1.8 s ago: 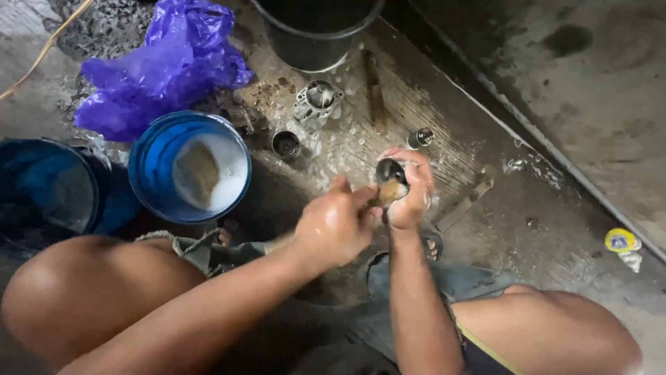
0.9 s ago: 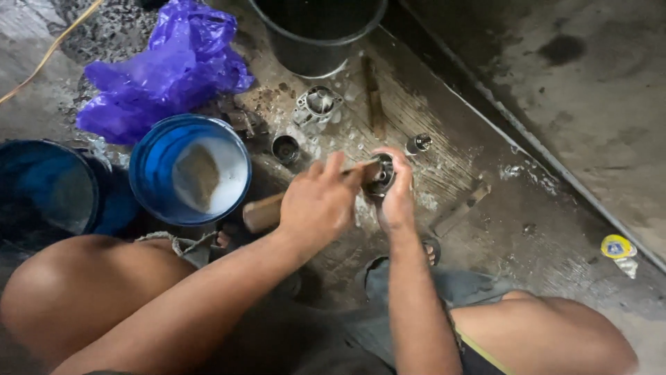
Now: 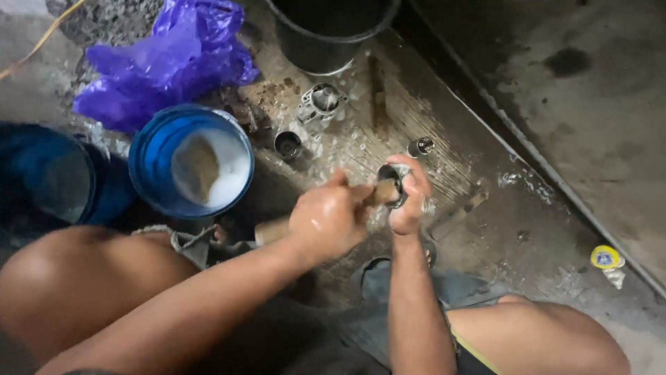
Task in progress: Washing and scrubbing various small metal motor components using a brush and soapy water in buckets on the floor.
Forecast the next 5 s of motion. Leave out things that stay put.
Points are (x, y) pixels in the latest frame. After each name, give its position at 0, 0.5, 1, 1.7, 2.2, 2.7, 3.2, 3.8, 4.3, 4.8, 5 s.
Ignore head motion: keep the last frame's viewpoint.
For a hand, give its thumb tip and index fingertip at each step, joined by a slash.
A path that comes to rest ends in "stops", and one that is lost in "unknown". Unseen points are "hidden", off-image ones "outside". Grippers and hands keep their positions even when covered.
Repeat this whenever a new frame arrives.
wooden-handled scrub brush: (328, 213) (328, 207) (322, 170) (309, 144) (323, 166) (341, 164) (363, 172) (342, 198) (338, 192) stops
round silver motor end cap: (392, 185) (392, 191) (388, 188) (407, 181) (397, 182) (379, 178) (386, 177) (401, 138) (391, 86) (381, 58) (375, 70)
left hand: (369, 215)/(371, 197) (365, 211)/(370, 199) (360, 183)/(375, 176) (343, 149)/(365, 127) (358, 164)/(361, 136) (362, 167)/(357, 137) (387, 173)/(386, 144) (362, 200)/(355, 186) (316, 47)/(309, 53) (402, 23)/(389, 35) (330, 16)/(316, 26)
right hand: (408, 180)/(391, 160) (403, 180)/(387, 162) (398, 176)/(378, 165) (440, 164)/(403, 160) (426, 150)/(406, 157) (415, 156)/(383, 149) (405, 159)/(390, 149) (419, 122)/(411, 123) (414, 69)/(383, 68) (398, 42)/(382, 41) (392, 56)/(372, 48)

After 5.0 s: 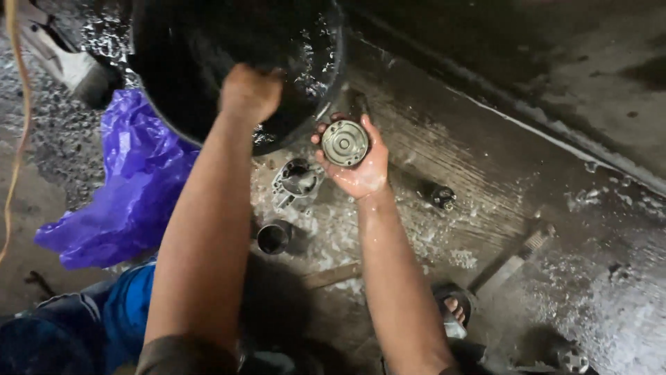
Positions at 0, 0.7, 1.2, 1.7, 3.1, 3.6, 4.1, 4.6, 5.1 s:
round silver motor end cap: (344, 143) (357, 135) (359, 112) (350, 137) (268, 83) (372, 132) (281, 79) (388, 215) (385, 218)
small dark metal solenoid: (438, 196) (438, 196) (438, 196) (438, 196) (397, 166) (375, 161) (439, 178) (436, 179) (436, 183)
left hand: (279, 72)/(267, 86) (272, 72)/(267, 89) (338, 79)/(335, 102) (358, 118)/(343, 135) (272, 69)/(286, 66) (395, 139)/(393, 110) (325, 77)/(309, 73) (403, 235)/(401, 202) (288, 249)/(284, 228)
right hand: (364, 117)/(333, 117) (334, 146)/(364, 114) (337, 127)/(358, 106) (379, 110)/(341, 122) (416, 158)/(398, 159) (389, 139)/(380, 144) (426, 174)/(445, 174) (441, 160)/(466, 159) (341, 165)/(357, 156)

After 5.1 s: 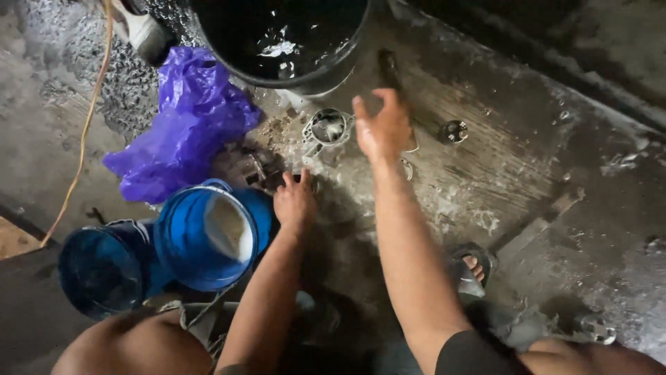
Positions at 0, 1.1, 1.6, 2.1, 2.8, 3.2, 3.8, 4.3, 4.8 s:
black cylindrical motor housing: (299, 183) (305, 225) (274, 162) (265, 223) (305, 222) (274, 278) (350, 281) (372, 296) hidden
worn yellowish sponge: (225, 226) (225, 226) (232, 214) (223, 213) (139, 251) (85, 254) (297, 293) (349, 288) (370, 299)
left hand: (308, 192)/(305, 172) (201, 232)/(205, 229) (254, 238)/(244, 219) (239, 224)/(228, 205) (143, 250)/(138, 248) (91, 256)/(86, 247) (302, 306)/(306, 262) (359, 293)/(362, 280) (366, 293)/(379, 284)
right hand: (359, 101)/(375, 95) (358, 154)/(308, 173) (332, 135)/(306, 134) (338, 179)/(286, 185) (344, 198)/(341, 181) (324, 242)/(320, 228) (370, 230)/(361, 222) (389, 240)/(375, 234) (383, 239)/(351, 235)

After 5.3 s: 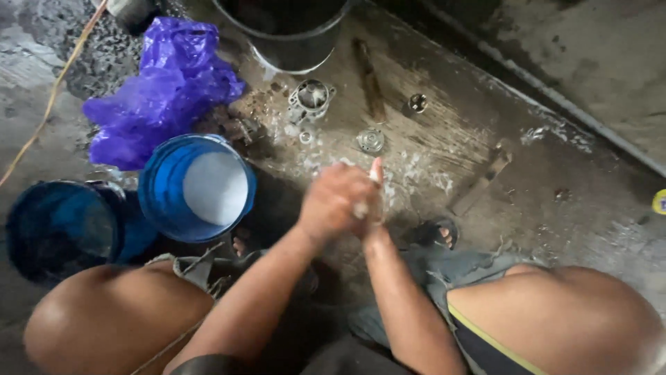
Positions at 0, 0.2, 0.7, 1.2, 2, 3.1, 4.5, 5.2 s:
worn yellowish sponge: (364, 203) (359, 203) (367, 202) (330, 170) (326, 167) (355, 188) (332, 163) (364, 186)
left hand: (364, 202)/(367, 191) (364, 200)/(366, 191) (372, 200)/(370, 190) (335, 175)/(333, 162) (332, 166)/(314, 146) (316, 154)/(302, 138) (332, 164)/(319, 145) (362, 190)/(353, 164)
right hand: (378, 159)/(352, 168) (388, 161)/(357, 162) (376, 160)/(346, 164) (369, 158)/(342, 163) (371, 147)/(340, 162) (366, 155)/(339, 165) (367, 142)/(338, 149) (375, 153)/(333, 158)

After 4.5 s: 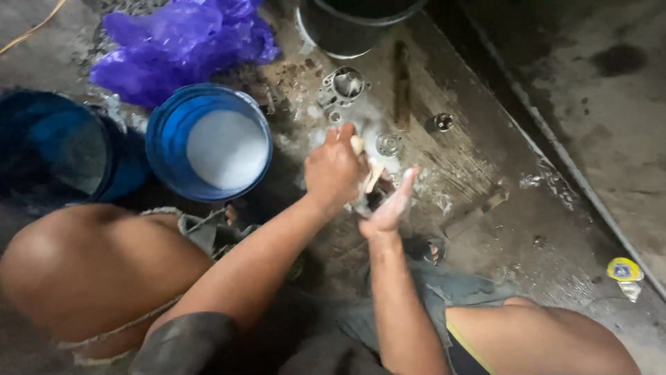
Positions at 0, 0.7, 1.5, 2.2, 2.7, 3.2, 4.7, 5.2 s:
black cylindrical motor housing: (379, 194) (383, 195) (387, 196) hidden hidden (381, 201) (354, 177) (363, 185)
worn yellowish sponge: (365, 162) (393, 194) (375, 190) (387, 191) (393, 196) (370, 172) (271, 102) (257, 118)
left hand: (365, 163)/(356, 141) (391, 197)/(390, 169) (377, 189)/(371, 169) (387, 194)/(385, 167) (391, 202)/(392, 176) (373, 169)/(369, 154) (272, 100)/(254, 77) (254, 113)/(231, 96)
right hand: (418, 153)/(374, 151) (424, 166)/(379, 159) (410, 175)/(372, 159) (412, 169)/(374, 151) (418, 161)/(381, 151) (410, 162)/(374, 158) (378, 173)/(357, 163) (359, 198)/(363, 160)

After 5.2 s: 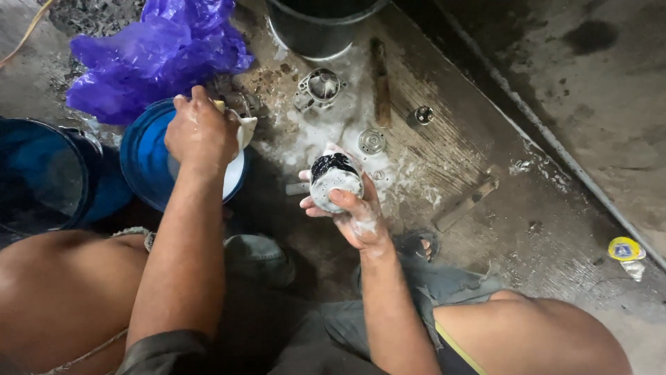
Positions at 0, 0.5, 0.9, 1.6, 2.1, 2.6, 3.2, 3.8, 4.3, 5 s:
wooden-handled scrub brush: (300, 189) (300, 189) (306, 191) (316, 194) outside (27, 195) (17, 185) (161, 104) (334, 200) (328, 194)
black cylindrical motor housing: (335, 181) (343, 172) (345, 166) (376, 170) (363, 173) (352, 163) (354, 163) (380, 181) stops
worn yellowish sponge: (235, 123) (230, 144) (208, 157) stops
left hand: (228, 118)/(202, 103) (213, 128)/(194, 117) (304, 162)/(309, 141) (331, 189)/(324, 179) (15, 137)/outside (19, 225)/(16, 221) (16, 224)/(18, 212) (139, 136)/(158, 108) (336, 210)/(353, 187) (324, 211)/(336, 174)
right hand: (331, 194)/(332, 156) (350, 176)/(340, 157) (349, 172)/(346, 156) (403, 160)/(384, 151) (387, 161)/(364, 152) (379, 147)/(349, 144) (383, 148)/(356, 141) (407, 167)/(382, 164) (397, 164)/(378, 166) (392, 158)/(386, 164)

